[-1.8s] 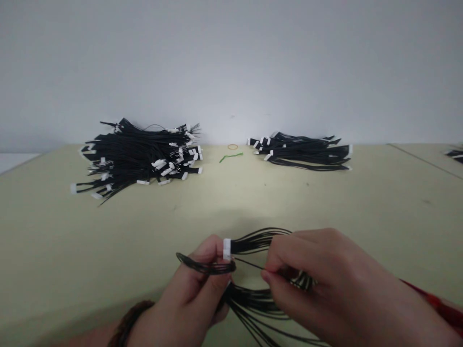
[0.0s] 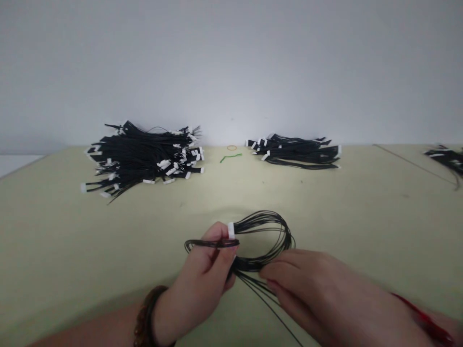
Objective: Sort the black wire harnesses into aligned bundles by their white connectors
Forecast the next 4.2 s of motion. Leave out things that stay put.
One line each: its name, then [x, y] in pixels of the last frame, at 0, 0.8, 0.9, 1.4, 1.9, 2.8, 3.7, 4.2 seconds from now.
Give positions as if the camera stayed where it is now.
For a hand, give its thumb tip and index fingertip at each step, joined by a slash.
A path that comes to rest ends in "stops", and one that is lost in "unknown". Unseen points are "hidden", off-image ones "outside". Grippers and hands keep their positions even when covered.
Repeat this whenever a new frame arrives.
black wire harness with white connectors: [248, 263] [253, 268] [254, 268] [255, 277] [257, 289] [248, 257] [250, 257] [254, 269]
left hand: [240, 239]/[236, 252] [245, 242]/[239, 251] [247, 242]/[238, 251] [249, 247]/[243, 269] [250, 249]/[241, 270] [237, 233]/[233, 237] [239, 232]/[236, 239] [249, 242]/[244, 258]

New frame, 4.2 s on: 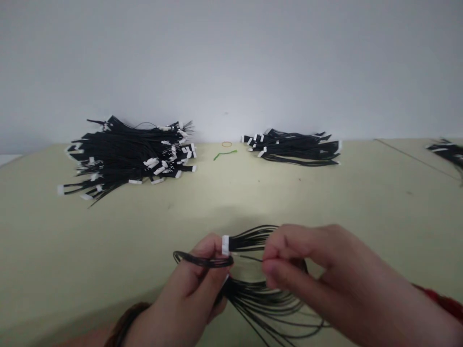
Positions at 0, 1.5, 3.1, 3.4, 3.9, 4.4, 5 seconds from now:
black wire harness with white connectors: [244, 288] [234, 268] [233, 267] [234, 267] [247, 313] [249, 314] [235, 265]
left hand: [238, 255]/[235, 271] [223, 238]/[221, 245] [219, 236]/[218, 242] [224, 237]/[220, 248] [238, 268]/[236, 286] [241, 281]/[239, 302] [219, 235]/[217, 239]
right hand: [269, 260]/[272, 273] [283, 295]/[289, 316] [351, 250]/[332, 305] [379, 155]/[320, 196] [285, 297]/[280, 308] [271, 301]/[278, 318] [291, 297]/[285, 314]

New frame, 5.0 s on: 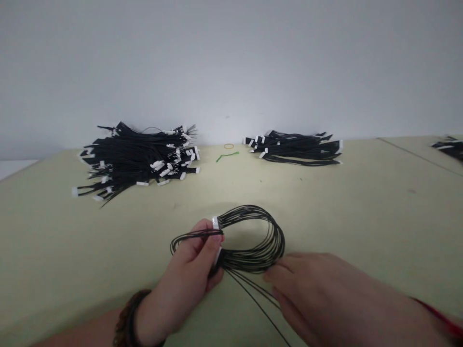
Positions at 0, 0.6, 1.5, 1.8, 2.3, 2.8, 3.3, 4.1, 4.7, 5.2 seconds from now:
black wire harness with white connectors: [239, 259] [238, 266] [249, 288] [249, 290] [249, 289] [248, 289] [246, 274] [236, 256] [233, 257] [224, 246]
left hand: [223, 231]/[221, 236] [230, 235]/[228, 244] [241, 257]/[236, 275] [241, 260]/[238, 279] [240, 258]/[236, 278] [236, 262]/[235, 280] [235, 247]/[229, 262] [224, 229]/[221, 241] [221, 227]/[222, 234] [213, 220]/[214, 233]
right hand: [292, 289]/[286, 305] [277, 270]/[262, 285] [268, 260]/[273, 278] [267, 263]/[275, 282] [268, 265]/[276, 282] [264, 267]/[271, 284] [276, 250]/[281, 263] [288, 316]/outside [323, 244]/[324, 235] unknown

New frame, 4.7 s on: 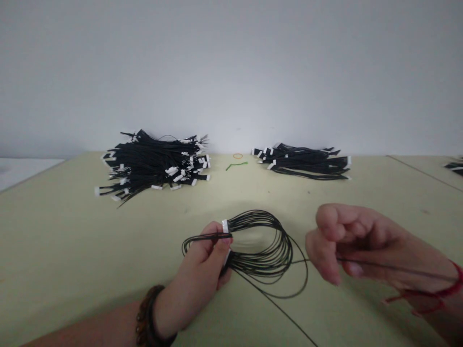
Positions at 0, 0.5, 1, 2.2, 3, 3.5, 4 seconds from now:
black wire harness with white connectors: [247, 262] [238, 251] [255, 277] [263, 309] [242, 253] [259, 293] [260, 292]
left hand: [233, 234]/[233, 241] [226, 226]/[226, 239] [246, 250]/[241, 262] [257, 275]/[254, 293] [229, 230]/[229, 238] [248, 269]/[247, 288] [251, 268]/[246, 288]
right hand: [333, 254]/[334, 246] [365, 299]/[358, 301] [303, 252]/[315, 275] [280, 295]/[290, 317] [342, 209]/[315, 207] [276, 274]/[288, 290] [279, 273]/[287, 289]

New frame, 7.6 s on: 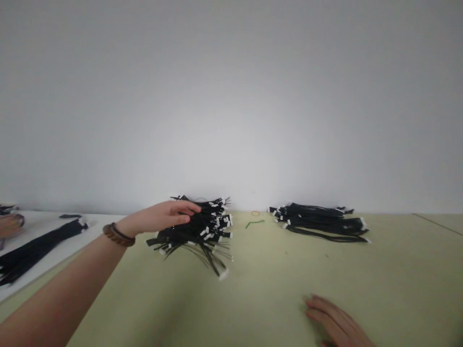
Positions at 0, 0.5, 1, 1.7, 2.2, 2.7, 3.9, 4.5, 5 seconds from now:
black wire harness with white connectors: hidden hidden [206, 213] [348, 252] [337, 267] [337, 241] [278, 211] [271, 240] [261, 242]
left hand: [190, 219]/[192, 215] [177, 239]/[174, 235] [198, 212]/[201, 207] unknown

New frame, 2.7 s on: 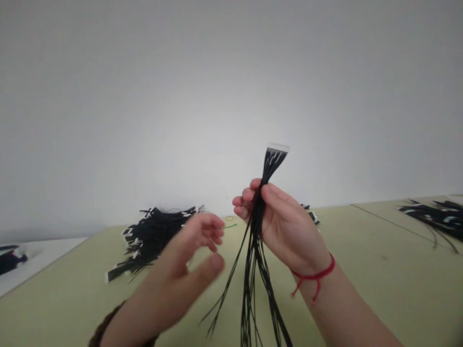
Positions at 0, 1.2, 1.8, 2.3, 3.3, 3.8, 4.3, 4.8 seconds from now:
black wire harness with white connectors: [255, 231] [231, 214] [222, 240] [215, 243] [217, 254] [218, 249] [222, 260] [228, 263]
left hand: [221, 259]/[223, 237] [203, 223]/[201, 220] [206, 224]/[208, 225] [211, 235]/[215, 231] [214, 240]/[219, 249] [215, 249]/[216, 248] [220, 237]/[221, 231] [225, 248]/[222, 242]
right hand: [261, 188]/[253, 190] [236, 218]/[240, 223] [219, 251]/[226, 254] [227, 234]/[230, 240] [218, 251]/[224, 249] [219, 247]/[221, 247] [218, 247]/[223, 242] [220, 244]/[219, 241]

